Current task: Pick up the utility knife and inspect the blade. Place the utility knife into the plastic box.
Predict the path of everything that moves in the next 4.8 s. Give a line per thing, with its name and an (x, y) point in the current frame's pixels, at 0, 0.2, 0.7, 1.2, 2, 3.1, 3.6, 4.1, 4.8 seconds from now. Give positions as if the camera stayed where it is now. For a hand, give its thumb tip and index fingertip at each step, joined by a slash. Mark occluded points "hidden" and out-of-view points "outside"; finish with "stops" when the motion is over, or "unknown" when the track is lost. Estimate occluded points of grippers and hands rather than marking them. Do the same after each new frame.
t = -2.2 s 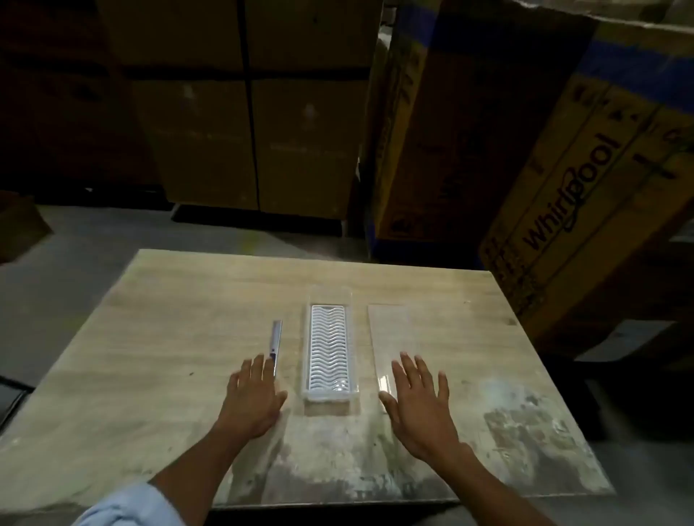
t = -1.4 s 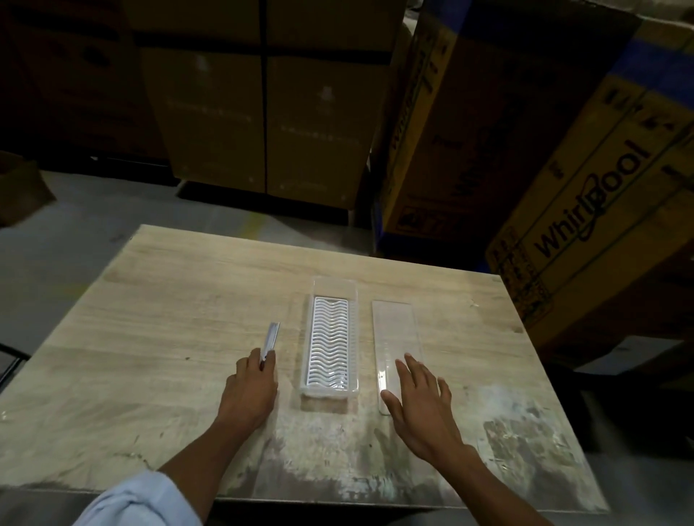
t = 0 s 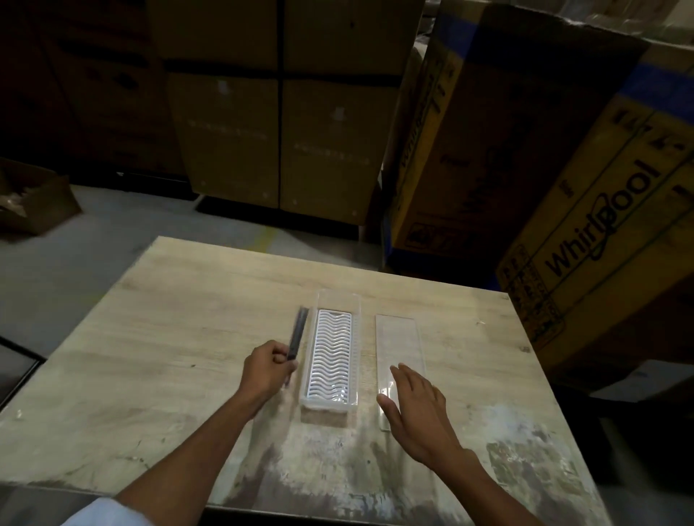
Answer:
silver utility knife: (295, 342) (335, 321) (381, 312) (390, 313) (409, 301) (409, 309) (404, 301) (395, 300) (368, 309)
left hand: (297, 366)/(292, 357) (337, 342)/(332, 336) (384, 315)/(384, 314) (394, 328)/(391, 320) (408, 329)/(402, 318) (410, 330)/(405, 319) (408, 314)/(405, 301) (385, 285)/(398, 294) (360, 307)/(367, 306)
right hand: (386, 392)/(392, 367) (384, 355)/(381, 359) (384, 307)/(392, 271) (391, 312)/(407, 254) (422, 277)/(443, 219) (413, 290)/(437, 232) (402, 299)/(420, 240) (391, 315)/(403, 262) (362, 330)/(374, 326)

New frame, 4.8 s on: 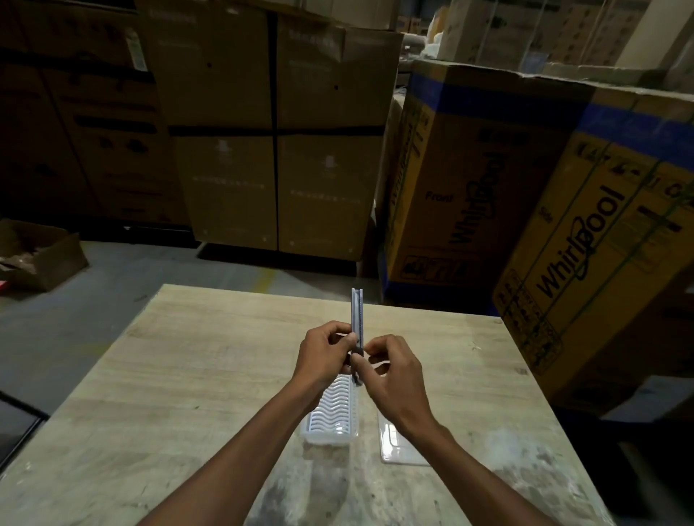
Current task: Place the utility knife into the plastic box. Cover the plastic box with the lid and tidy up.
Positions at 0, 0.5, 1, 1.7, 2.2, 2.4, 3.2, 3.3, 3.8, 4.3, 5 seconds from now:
silver utility knife: (358, 336) (344, 353) (335, 368) (327, 381) stops
clear plastic lid: (403, 403) (403, 403) (403, 403) (403, 403) (403, 403) (403, 403) (403, 400) (403, 398) (400, 348) (346, 356) (340, 378)
left hand: (352, 335)/(358, 334) (342, 357)/(347, 356) (316, 362)/(298, 341) (294, 368)/(275, 342) (293, 381)/(273, 359) (292, 385)/(273, 362) (305, 392)/(288, 376) (304, 395)/(290, 373) (309, 384)/(290, 369) (304, 357)/(318, 378) (319, 389)/(319, 392)
right hand: (353, 356)/(365, 352) (339, 374)/(348, 374) (334, 385)/(341, 384) (327, 400)/(333, 387) (324, 409)/(332, 392) (323, 408)/(332, 391) (374, 441)/(399, 426) (377, 438)/(399, 423) (415, 366)/(424, 352) (366, 365)/(369, 356) (356, 393)/(362, 375)

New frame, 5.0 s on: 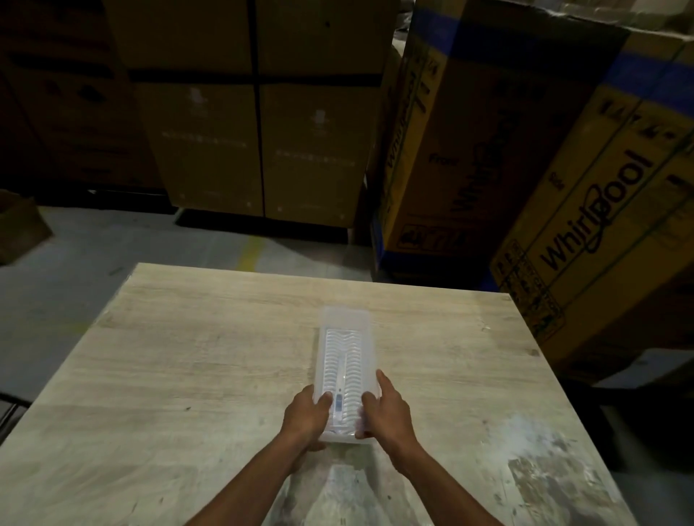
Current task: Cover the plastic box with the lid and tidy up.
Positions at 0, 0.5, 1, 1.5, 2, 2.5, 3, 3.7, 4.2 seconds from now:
left hand: (328, 390)/(327, 390) (321, 409)/(315, 408) (318, 419)/(313, 423) (318, 422)/(312, 425) (322, 422)/(310, 390) (327, 377)/(324, 336) (324, 370)/(323, 332) (329, 376)/(327, 324) (327, 376)/(327, 319)
right hand: (370, 394)/(374, 371) (370, 410)/(376, 401) (373, 428)/(375, 430) (372, 431)/(375, 438) (373, 428)/(380, 423) (358, 393)/(371, 354) (369, 403)/(366, 354) stops

